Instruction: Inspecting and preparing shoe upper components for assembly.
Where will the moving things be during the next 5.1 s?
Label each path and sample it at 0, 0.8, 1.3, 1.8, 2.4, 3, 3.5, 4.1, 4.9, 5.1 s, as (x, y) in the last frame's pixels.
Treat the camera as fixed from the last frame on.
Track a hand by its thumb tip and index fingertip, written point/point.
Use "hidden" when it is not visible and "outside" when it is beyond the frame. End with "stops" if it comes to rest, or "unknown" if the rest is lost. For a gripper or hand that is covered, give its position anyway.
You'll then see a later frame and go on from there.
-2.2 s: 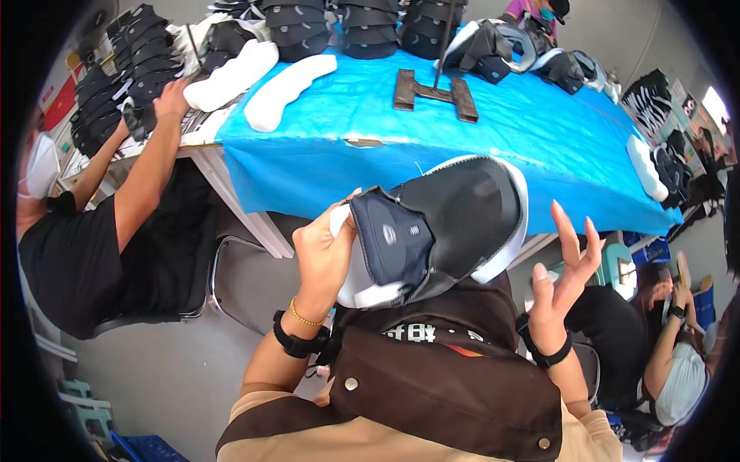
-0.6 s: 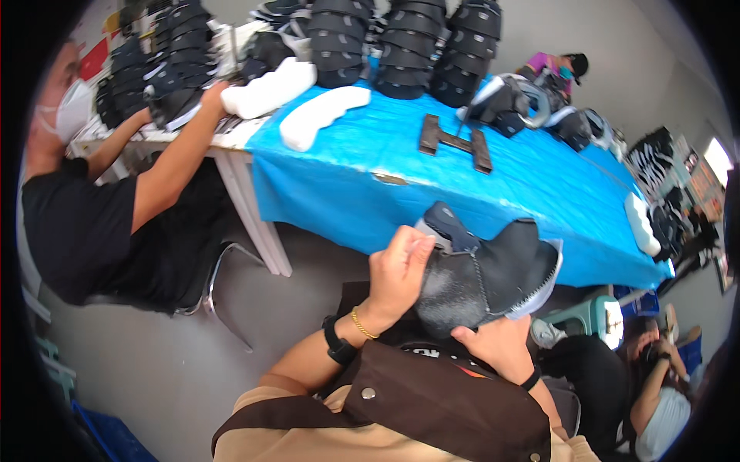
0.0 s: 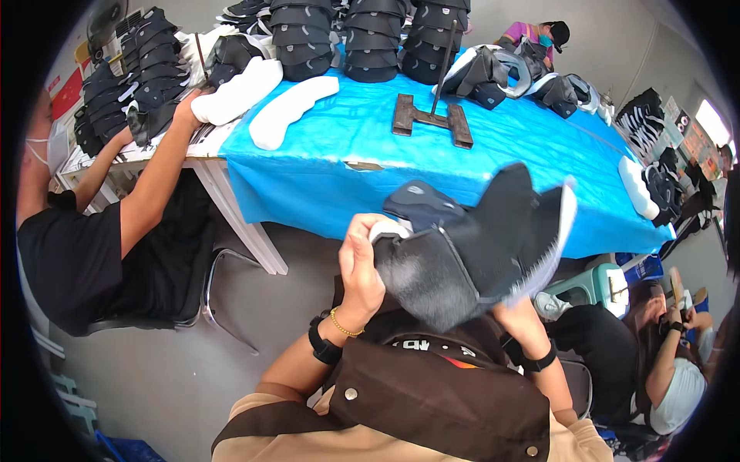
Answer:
black and navy shoe upper with mesh collar: (474, 252) (540, 272) (539, 265) (479, 296) (450, 297) (473, 250) (462, 259) (455, 273) (438, 245) (460, 251)
left hand: (354, 234)/(392, 226) (497, 322)/(500, 268) (467, 298)/(505, 290) (413, 318)/(396, 321) (323, 141)/(333, 173) (442, 298)/(452, 228) (436, 311)/(415, 292) (439, 264)/(410, 243) (469, 306)/(454, 297) (432, 238)/(416, 242)
right hand: (478, 293)/(485, 296) (517, 264)/(501, 269) (524, 248)/(508, 244) (468, 338)/(461, 323) (462, 365)/(448, 354) (466, 317)/(450, 299) (465, 301)/(457, 278) (460, 302)/(471, 310) (457, 250)/(433, 236) (452, 278)/(443, 248)

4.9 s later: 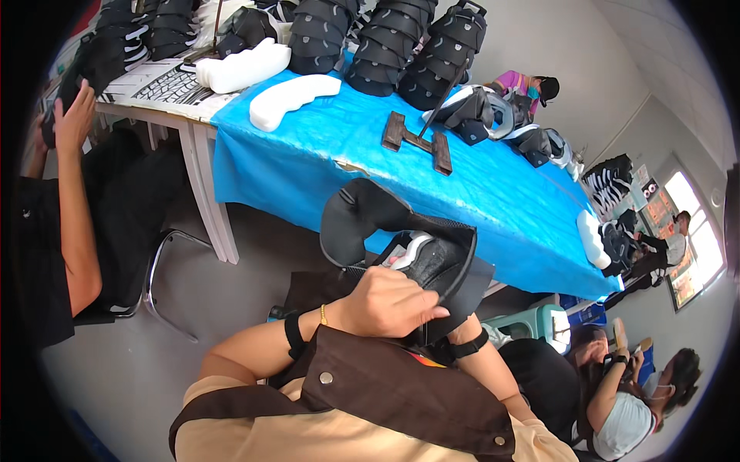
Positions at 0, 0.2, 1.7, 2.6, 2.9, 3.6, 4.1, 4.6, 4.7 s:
black and navy shoe upper with mesh collar: (416, 254) (434, 264) (456, 293) (418, 281) (423, 283) (424, 283) (441, 294) (448, 305) (448, 302)
left hand: (439, 314)/(428, 302) (413, 246)/(397, 247) (386, 272)/(379, 274) (365, 221)/(366, 215) (375, 208)/(377, 209) (381, 245)/(377, 234) (393, 229)/(376, 239) (401, 250)/(382, 260) (397, 247)/(386, 256)
right hand: (431, 262)/(410, 246) (419, 289)/(415, 260) (444, 270)/(435, 238) (449, 277)/(416, 266) (457, 284)/(427, 271) (441, 294)/(417, 274) (429, 294)/(405, 276) (462, 299)/(435, 281) (464, 301)/(436, 283)

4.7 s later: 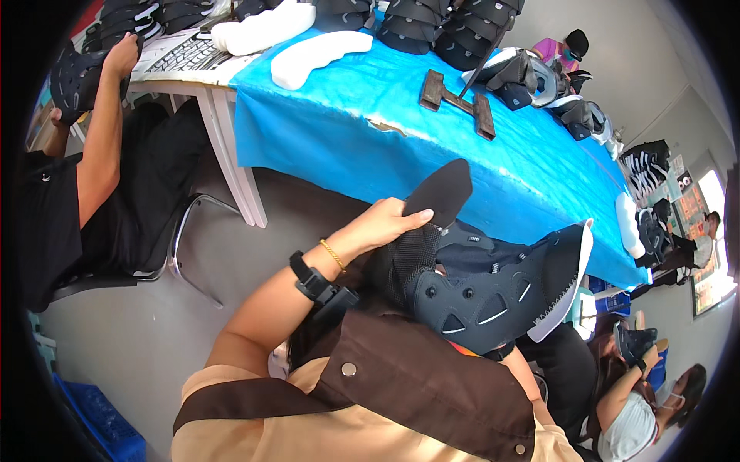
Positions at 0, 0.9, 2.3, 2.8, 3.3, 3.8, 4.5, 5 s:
black and navy shoe upper with mesh collar: (483, 280) (468, 255) (475, 220) (466, 235) (459, 227) (460, 240) (430, 243) (407, 264)
left hand: (433, 216)/(420, 224) (400, 235)/(407, 221) (420, 228)/(418, 206) (448, 180)/(429, 186) (439, 177)/(417, 182) (441, 191)/(413, 203) (375, 175)/(401, 193) (371, 162)/(393, 204)
right hand: (500, 280)/(473, 258) (495, 270)/(473, 245) (475, 246)/(461, 217) (467, 256)/(452, 227) (490, 227)/(450, 218) (484, 240)/(446, 228) (484, 256)/(448, 241) (444, 269)/(423, 248)

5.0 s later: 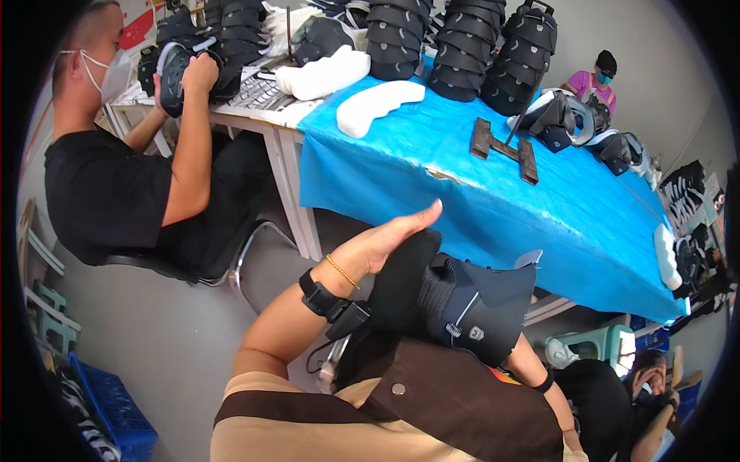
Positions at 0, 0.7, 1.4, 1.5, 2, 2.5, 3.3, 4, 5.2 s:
black and navy shoe upper with mesh collar: (457, 298) (459, 274) (504, 294) (501, 296) (488, 293) (491, 297) (514, 284) (521, 279) (510, 297)
left hand: (429, 206)/(446, 244) (419, 258)/(432, 248) (485, 282)/(483, 261) (487, 284)/(489, 256) (483, 239)/(469, 238) (479, 235)/(470, 244) (448, 260)/(450, 246) (464, 235)/(473, 235) (485, 243)/(487, 249)
right hand: (489, 303)/(472, 284) (490, 309)/(498, 282) unknown

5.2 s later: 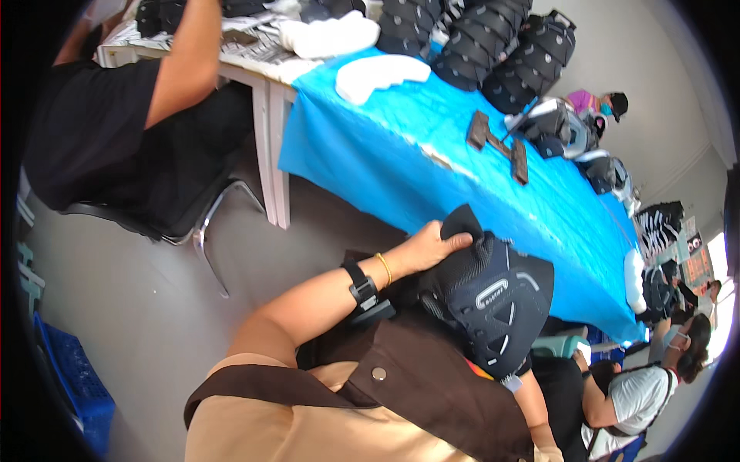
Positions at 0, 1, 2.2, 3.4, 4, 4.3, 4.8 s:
black and navy shoe upper with mesh collar: (488, 295) (497, 286) (594, 255) hidden (510, 26) (504, 27) (500, 22)
inside-out grey shoe upper with white trim: (543, 129) (543, 129) (543, 129) (543, 129) (543, 129) (555, 127) (588, 193)
left hand: (470, 237)/(468, 243) (439, 250)/(434, 234) (462, 261)/(455, 267) (576, 54)/(597, 41) (488, 41)/(500, 39) (480, 49)/(489, 45) (469, 39)/(478, 36)
right hand: (479, 306)/(477, 281) (487, 307)/(488, 281) (556, 284)/(568, 256) (512, 236)/(501, 221) (558, 161)/(552, 141) (529, 139)/(523, 121) (608, 231)/(605, 233)

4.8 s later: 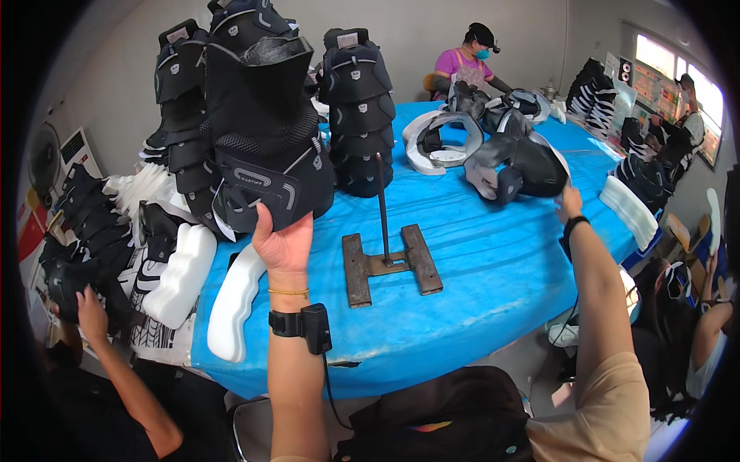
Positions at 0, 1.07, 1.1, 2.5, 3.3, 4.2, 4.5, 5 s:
black and navy shoe upper with mesh collar: (268, 141) (373, 133) (373, 125) (364, 151) (397, 179) (379, 175) (390, 170) (386, 171)
inside-out grey shoe upper with white trim: (517, 164) (512, 191) stops
left hand: (255, 208)/(265, 182) (330, 251)/(344, 193) (333, 247)/(344, 190) (364, 196)/(357, 173) (374, 220)/(388, 193) (423, 249)/(413, 219) (416, 280)/(386, 263) (365, 273)/(384, 214)
right hand: (563, 184)/(561, 186) (553, 73)/(523, 69) (550, 77)/(520, 90) (392, 123)/(383, 119) (425, 126)/(422, 120) (413, 115)/(411, 124) (417, 111)/(419, 127) (424, 84)/(432, 98)

